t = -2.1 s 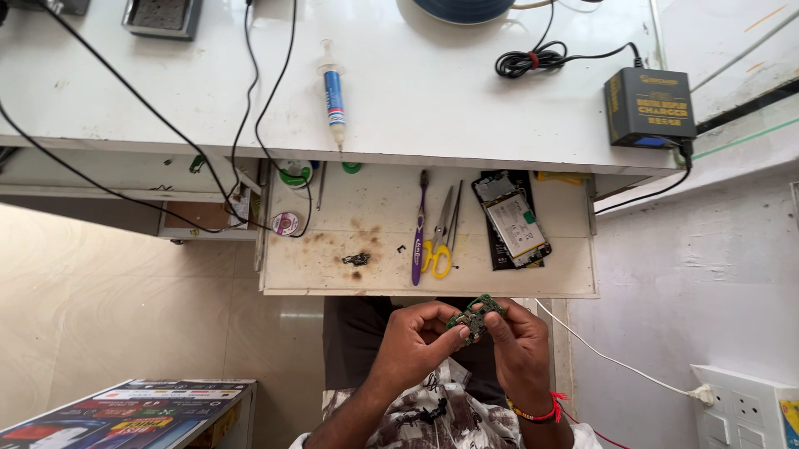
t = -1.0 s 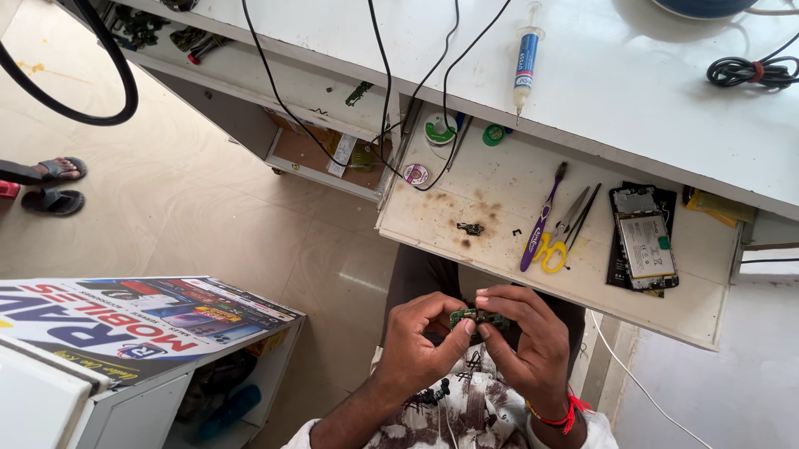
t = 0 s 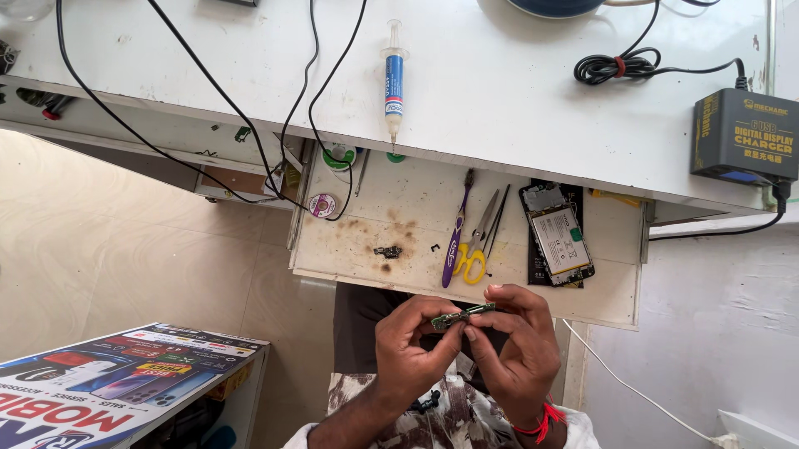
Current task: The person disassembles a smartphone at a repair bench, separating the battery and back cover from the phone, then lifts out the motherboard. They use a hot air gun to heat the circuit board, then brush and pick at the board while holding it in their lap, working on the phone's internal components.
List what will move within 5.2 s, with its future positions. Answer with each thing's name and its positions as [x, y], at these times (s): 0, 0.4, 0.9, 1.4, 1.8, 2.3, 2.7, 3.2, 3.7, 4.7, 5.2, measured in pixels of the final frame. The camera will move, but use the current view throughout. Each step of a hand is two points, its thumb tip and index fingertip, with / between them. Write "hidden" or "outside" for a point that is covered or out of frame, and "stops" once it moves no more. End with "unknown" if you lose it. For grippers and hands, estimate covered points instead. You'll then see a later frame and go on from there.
small green circuit board: [463, 316] [468, 322] [467, 322] [431, 288] [376, 290] [428, 299] [465, 315] [452, 331] [423, 351] [334, 412] [190, 289]
left hand: [463, 323]/[455, 308] [466, 326]/[454, 318] [465, 325]/[453, 319] [433, 297]/[427, 287] [377, 298]/[375, 289] [426, 308]/[424, 301] [463, 323]/[460, 321] [446, 340]/[444, 335] [356, 262]/[352, 216] outside outside
right hand: [468, 329]/[477, 319] [466, 334]/[476, 325] [463, 331]/[473, 327] [480, 280]/[488, 281] [438, 233]/[445, 229] [460, 322]/[467, 295] [483, 320]/[483, 305] [459, 342]/[457, 341] [436, 261]/[439, 255] [329, 406]/[333, 381] [186, 301]/[208, 295]

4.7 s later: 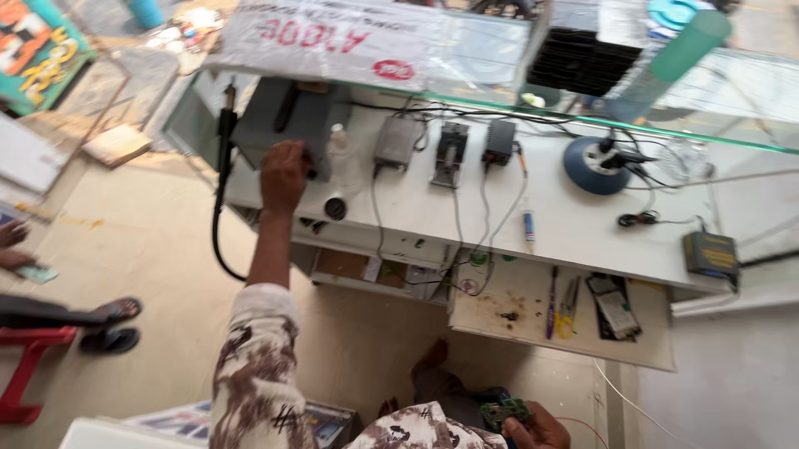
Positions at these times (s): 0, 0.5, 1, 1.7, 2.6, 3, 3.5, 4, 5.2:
small green circuit board: [504, 413] [449, 331] [405, 309] [363, 274] [359, 277] [365, 280] [386, 254] [416, 243] [411, 219]
black hot air gun with hose: [226, 131] [226, 131] [226, 131] [226, 131] [231, 138] [216, 168] [273, 225] [322, 225] [405, 237]
left hand: [310, 135]/[311, 112] [314, 138]/[313, 128] [295, 148]/[300, 125] [194, 146]/[223, 143] [199, 144]/[214, 135] [190, 187]/[194, 180] [230, 235]/[244, 231] [301, 234]/[303, 232] [412, 290]/[410, 259]
right hand: [502, 408]/[499, 395] [452, 335]/[456, 333] [398, 295]/[410, 279] [356, 265]/[367, 257] [353, 273]/[359, 270] [361, 278]/[365, 278] [389, 250]/[392, 246] [411, 235]/[415, 226] [389, 249]/[401, 231]

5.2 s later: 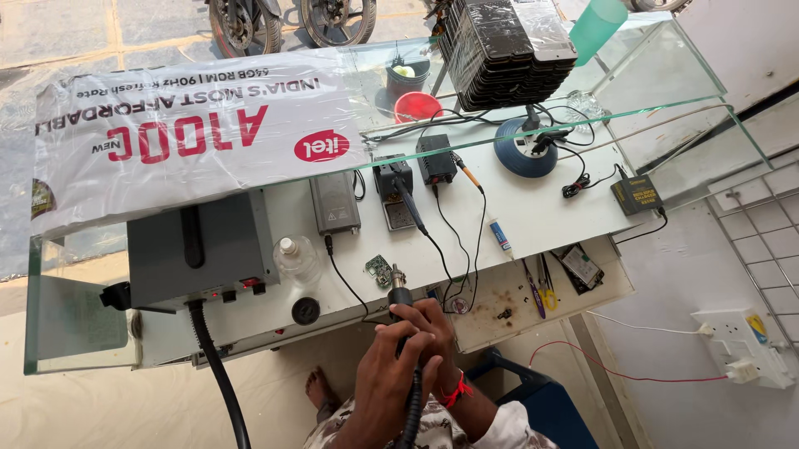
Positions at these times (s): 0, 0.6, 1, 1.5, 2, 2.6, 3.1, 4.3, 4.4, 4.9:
black hot air gun with hose: [402, 309] [404, 263] [435, 276] [428, 288] [422, 273] [417, 265] stops
left hand: [437, 363]/[425, 337] [427, 431]/[422, 389] outside/[409, 439] [374, 345]/[370, 333] [391, 334]/[380, 288] [389, 325]/[381, 286] stops
right hand: [388, 327]/[395, 305] [388, 260]/[396, 248] [423, 270]/[428, 263] [415, 277]/[417, 276] [403, 263]/[410, 265] [397, 256]/[405, 257] [393, 255]/[401, 257] stops

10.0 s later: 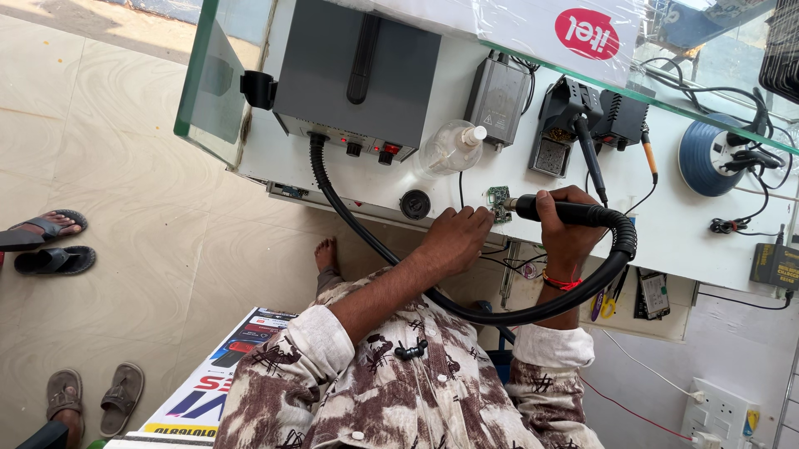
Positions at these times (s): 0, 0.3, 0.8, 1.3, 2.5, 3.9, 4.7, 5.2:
black hot air gun with hose: [553, 211] [553, 212] [556, 210] [552, 205] [554, 216] [563, 227] [238, 139] [255, 70]
left hand: [473, 246]/[486, 213] [473, 247]/[487, 215] [472, 247]/[486, 215] [471, 248]/[486, 214] [474, 237]/[473, 232] [488, 425]/[519, 307] [264, 225]/[265, 214] [264, 160]/[264, 153]
right hand: [540, 193]/[545, 200] [541, 194]/[547, 200] [543, 191]/[548, 198] [542, 184]/[546, 193] [543, 195]/[547, 204] [545, 211]/[556, 215] [264, 146]/[231, 128] [396, 125]/[368, 86]

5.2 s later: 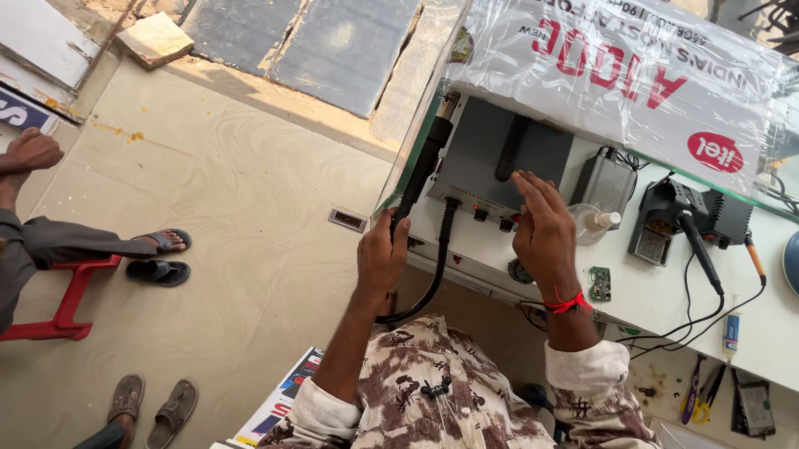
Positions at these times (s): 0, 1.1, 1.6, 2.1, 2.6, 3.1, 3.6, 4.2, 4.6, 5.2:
small green circuit board: [601, 284] [601, 284] [601, 284] [586, 303] [608, 338] [630, 373] [652, 408] outside outside hidden
left hand: [405, 219]/[401, 214] [399, 288]/[395, 265] [503, 337]/[504, 331] [542, 326]/[542, 308] [581, 301]/[645, 346] [616, 310]/[690, 354] [661, 343]/[710, 377] [715, 433]/outside outside outside
right hand: [531, 208]/[516, 175] [494, 240]/[500, 211] [601, 284]/[654, 282] [593, 313]/[611, 294] [538, 365]/[594, 344] [580, 385]/[646, 354] [696, 431]/[718, 414] outside outside outside

